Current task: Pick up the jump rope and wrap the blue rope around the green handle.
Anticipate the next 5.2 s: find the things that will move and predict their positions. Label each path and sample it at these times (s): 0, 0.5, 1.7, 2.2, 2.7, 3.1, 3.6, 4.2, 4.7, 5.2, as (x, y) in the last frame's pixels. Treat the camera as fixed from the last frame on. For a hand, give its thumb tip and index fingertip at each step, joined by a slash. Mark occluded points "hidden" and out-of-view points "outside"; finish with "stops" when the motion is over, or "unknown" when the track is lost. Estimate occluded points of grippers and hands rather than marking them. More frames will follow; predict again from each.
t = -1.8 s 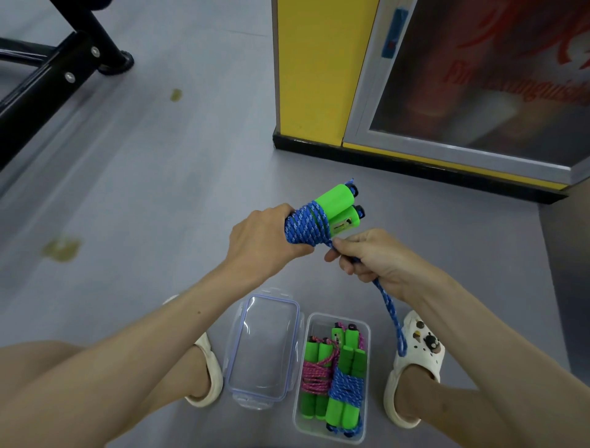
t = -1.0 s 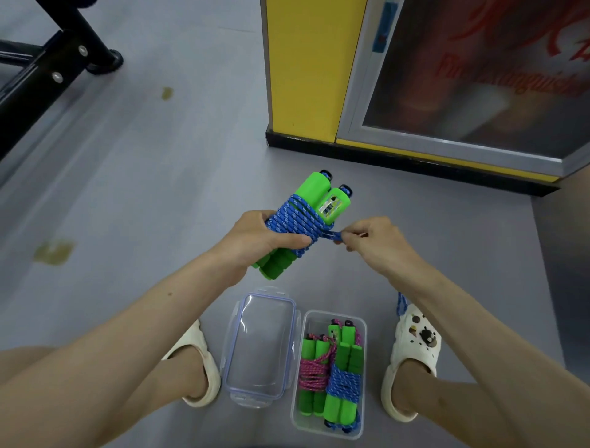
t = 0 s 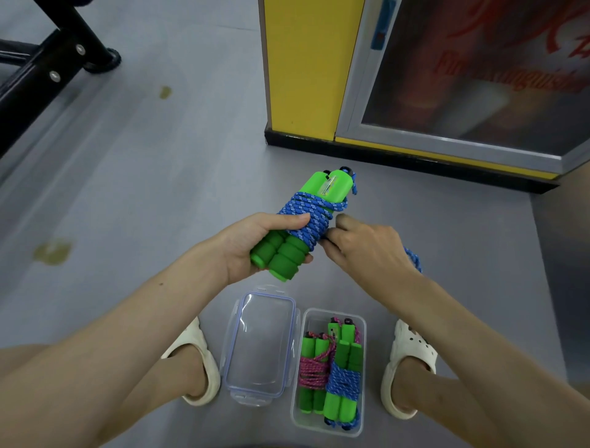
blue jump rope with green handles: (306, 220) (312, 217) (321, 206) (326, 212) (324, 208) (326, 211) (330, 214) (320, 211) (316, 214) (326, 222)
left hand: (310, 224)/(317, 233) (325, 231)/(310, 216) (320, 219)/(320, 214) (324, 224)/(323, 233) (320, 210)/(329, 231) (319, 212)/(332, 234) (326, 224)/(331, 237) (318, 220)/(315, 226) (317, 231)/(303, 215) (299, 236)/(307, 197)
right hand: (321, 241)/(335, 249) (327, 241)/(322, 233) (320, 236)/(318, 224) (329, 230)/(326, 222) (332, 232)/(322, 228) (330, 238)/(327, 240) (341, 236)/(333, 235) (337, 231)/(333, 245) (331, 234)/(339, 253) (334, 205)/(327, 231)

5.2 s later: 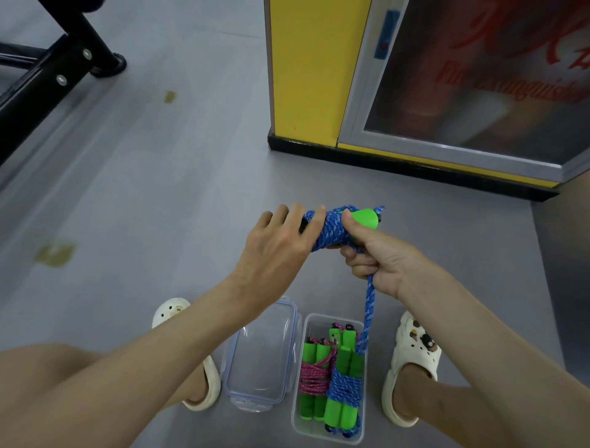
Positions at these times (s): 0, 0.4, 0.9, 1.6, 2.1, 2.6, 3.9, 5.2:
blue jump rope with green handles: (330, 228) (322, 227) (319, 222) (336, 227) (317, 223) (327, 227) (311, 219) (307, 223)
left hand: (303, 241)/(312, 203) (324, 231)/(314, 229) (317, 245)/(308, 208) (342, 251)/(325, 206) (324, 250)/(308, 216) (340, 263)/(313, 213) (321, 250)/(310, 228) (314, 209)/(310, 223)
right hand: (338, 211)/(331, 237) (339, 215)/(338, 236) (333, 227)/(331, 257) (335, 207)/(337, 238) (324, 208)/(340, 240) (327, 206)/(331, 231) (335, 230)/(336, 224) (321, 228)/(317, 220)

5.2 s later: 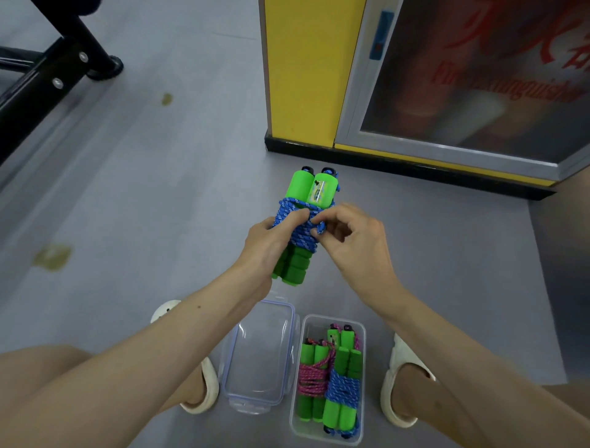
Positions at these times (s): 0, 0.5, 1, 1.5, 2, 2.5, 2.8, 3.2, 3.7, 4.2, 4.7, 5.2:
blue jump rope with green handles: (302, 224) (311, 229) (308, 232) (300, 233) (296, 239) (301, 229) (299, 226) (294, 228) (305, 229) (291, 240) (293, 235) (295, 229)
left hand: (310, 211)/(306, 224) (308, 221)/(311, 229) (305, 225)/(306, 234) (303, 229)/(300, 231) (304, 229)/(301, 235) (306, 212)/(302, 228) (301, 211)/(298, 225) (294, 215)/(290, 226) (309, 217)/(302, 225) (298, 233)/(298, 233) (293, 223)/(299, 221) (295, 212)/(298, 217)
right hand: (317, 229)/(312, 222) (328, 219)/(323, 215) (321, 223)/(318, 217) (315, 233)/(311, 228) (308, 235)/(305, 231) (314, 209)/(315, 207) (317, 208)/(311, 204) (305, 222)/(307, 227) (329, 239)/(325, 233) (294, 229)/(298, 235) (303, 223)/(306, 227) (329, 252)/(323, 233)

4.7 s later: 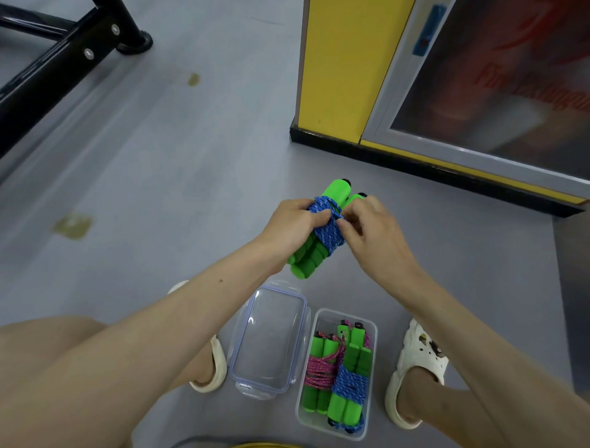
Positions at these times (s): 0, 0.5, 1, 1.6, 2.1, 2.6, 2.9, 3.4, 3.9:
blue jump rope with green handles: (326, 226) (329, 220) (330, 215) (334, 199) (335, 209) (328, 200) (336, 207) (344, 205) (342, 212)
left hand: (328, 214)/(334, 213) (333, 203)/(333, 209) (324, 198)/(309, 189) (327, 183)/(324, 168) (334, 191)/(342, 198) (322, 183)/(315, 179) (340, 204)/(322, 181) (353, 206)/(328, 195) (363, 220)/(338, 207)
right hand: (337, 215)/(340, 219) (360, 248)/(356, 227) (351, 208)/(354, 215) (353, 186)/(352, 216) (353, 200)/(361, 217) (350, 199)/(345, 191) (358, 212)/(362, 214) (366, 204)/(373, 199) (373, 210)/(366, 204)

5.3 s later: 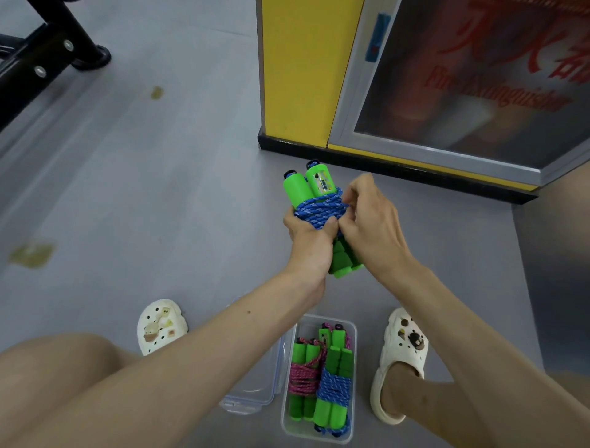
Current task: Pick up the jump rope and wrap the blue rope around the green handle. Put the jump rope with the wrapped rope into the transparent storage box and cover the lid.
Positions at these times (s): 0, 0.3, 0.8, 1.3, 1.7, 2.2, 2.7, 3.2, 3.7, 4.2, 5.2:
blue jump rope with green handles: (323, 215) (330, 220) (319, 220) (328, 213) (322, 212) (322, 220) (330, 258) (346, 408) (355, 352) (318, 358) (311, 352)
left hand: (337, 219)/(308, 201) (339, 223)/(307, 198) (330, 223)/(298, 203) (330, 216)/(313, 196) (317, 217)/(310, 196) (317, 222)/(310, 201) (319, 248)/(308, 225) (324, 363)/(334, 324) (318, 334)/(308, 307) (301, 370)/(296, 351) (301, 376)/(272, 342)
right hand: (353, 214)/(349, 202) (363, 221)/(351, 204) (353, 212)/(345, 202) (354, 202)/(355, 190) (345, 209)/(348, 195) (339, 214)/(342, 218) (336, 239)/(354, 230) (350, 364)/(341, 303) (345, 358)/(345, 363) (307, 383)/(319, 386) (319, 378)/(319, 327)

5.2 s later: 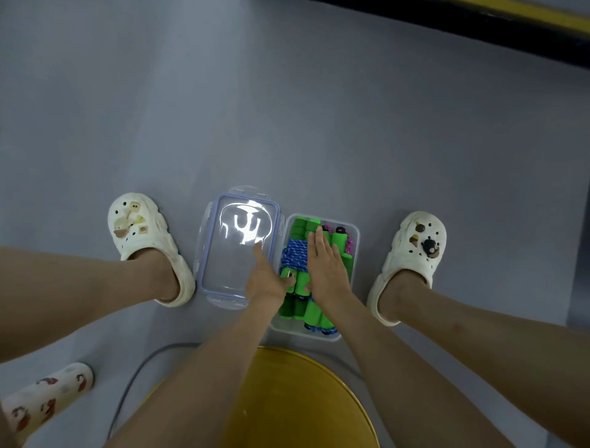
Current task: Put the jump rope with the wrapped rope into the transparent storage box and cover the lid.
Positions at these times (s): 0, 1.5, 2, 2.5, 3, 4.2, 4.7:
blue jump rope with green handles: (298, 256) (327, 264) stops
transparent storage box: (315, 277) (319, 264) (316, 270) (322, 245) (310, 251) (308, 255) (308, 255)
clear lid with blue seal: (238, 248) (238, 248) (238, 248) (207, 218) (209, 211) (310, 253) (308, 250)
left hand: (292, 278)/(260, 243) (307, 218)/(320, 209) (259, 231)/(251, 222) (252, 234)/(261, 207) (241, 221)/(241, 215) (282, 247)/(274, 248) (279, 223)/(260, 205)
right hand: (311, 281)/(315, 228) (344, 236)/(341, 237) (353, 245)/(347, 244) (360, 245)/(360, 246) (345, 259)/(347, 258) (338, 241)/(350, 255) (343, 220)/(370, 208)

